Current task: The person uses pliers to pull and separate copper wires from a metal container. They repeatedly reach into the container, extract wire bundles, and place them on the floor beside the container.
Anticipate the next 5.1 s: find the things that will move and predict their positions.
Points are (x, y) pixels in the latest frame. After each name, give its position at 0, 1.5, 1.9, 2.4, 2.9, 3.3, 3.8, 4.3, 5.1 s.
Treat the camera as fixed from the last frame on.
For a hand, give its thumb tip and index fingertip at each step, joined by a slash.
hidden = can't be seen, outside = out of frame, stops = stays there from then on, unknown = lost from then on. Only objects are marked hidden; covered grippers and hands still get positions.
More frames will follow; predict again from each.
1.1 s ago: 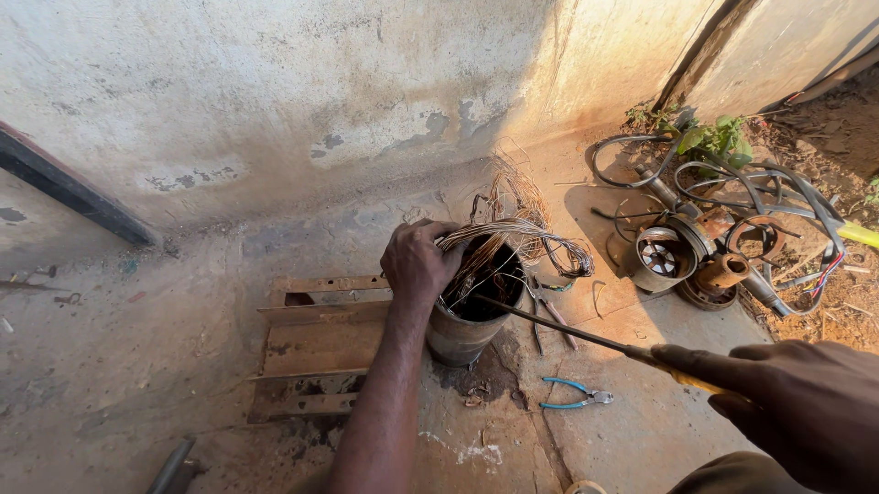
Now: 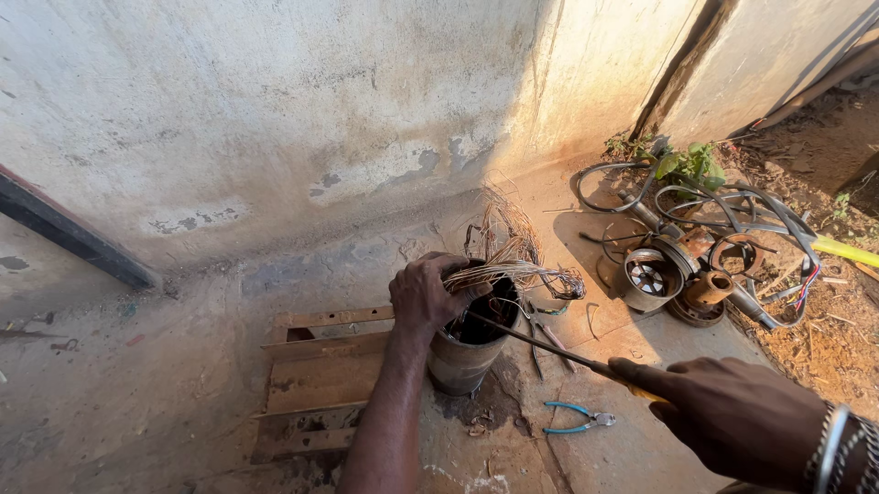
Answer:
long yellow-handled screwdriver: (591, 365) (524, 371) (503, 338) (546, 382) (537, 401) stops
large dark pliers: (545, 343) (545, 343) (545, 343) (545, 343) (545, 343) (548, 335) (613, 293) (529, 370) (505, 348)
looped copper wire bundle: (519, 272) (511, 298) (505, 314) (538, 286) (538, 209) (529, 191) stops
left hand: (491, 287)/(463, 263) (416, 266)/(417, 271) (419, 269)/(419, 275) (503, 291)/(501, 269) (516, 188)/(494, 190) (519, 182)/(568, 148) (469, 293)/(464, 275) (446, 260)/(454, 239) (450, 266)/(444, 256)
right hand: (649, 414)/(606, 364) (551, 435)/(552, 403) (508, 402)/(513, 388) (555, 419)/(564, 417) (533, 377)/(545, 359) (545, 367)/(550, 357) (604, 336)/(584, 297) (596, 375)/(568, 325) (584, 339)/(572, 332)

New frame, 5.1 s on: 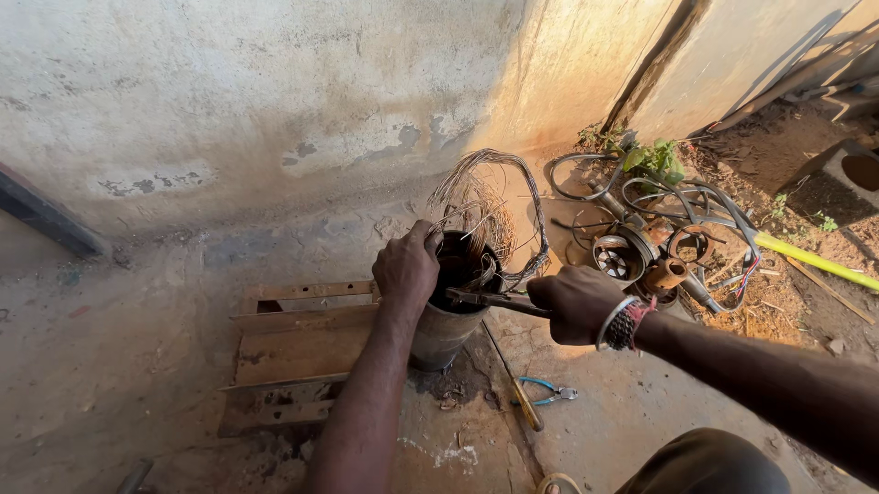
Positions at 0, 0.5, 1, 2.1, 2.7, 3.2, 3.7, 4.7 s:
large dark pliers: (501, 301) (510, 298) (520, 293) (489, 303) (491, 294) stops
thin pale wire strand: hidden hidden hidden hidden (424, 307) (441, 321) (215, 234) (451, 330)
left hand: (436, 239)/(430, 229) (434, 233)/(430, 228) (427, 232)/(425, 224) (431, 225)/(429, 227) (410, 298)/(413, 290) (430, 331)/(418, 321) (71, 307)/(171, 313) (375, 396)/(396, 361)
right hand: (562, 306)/(551, 300) (511, 350)/(498, 341) (534, 311)/(546, 298) (526, 300)/(541, 290) (532, 310)/(522, 298) (533, 312)/(527, 298) (530, 318)/(521, 300) (523, 322)/(514, 291)

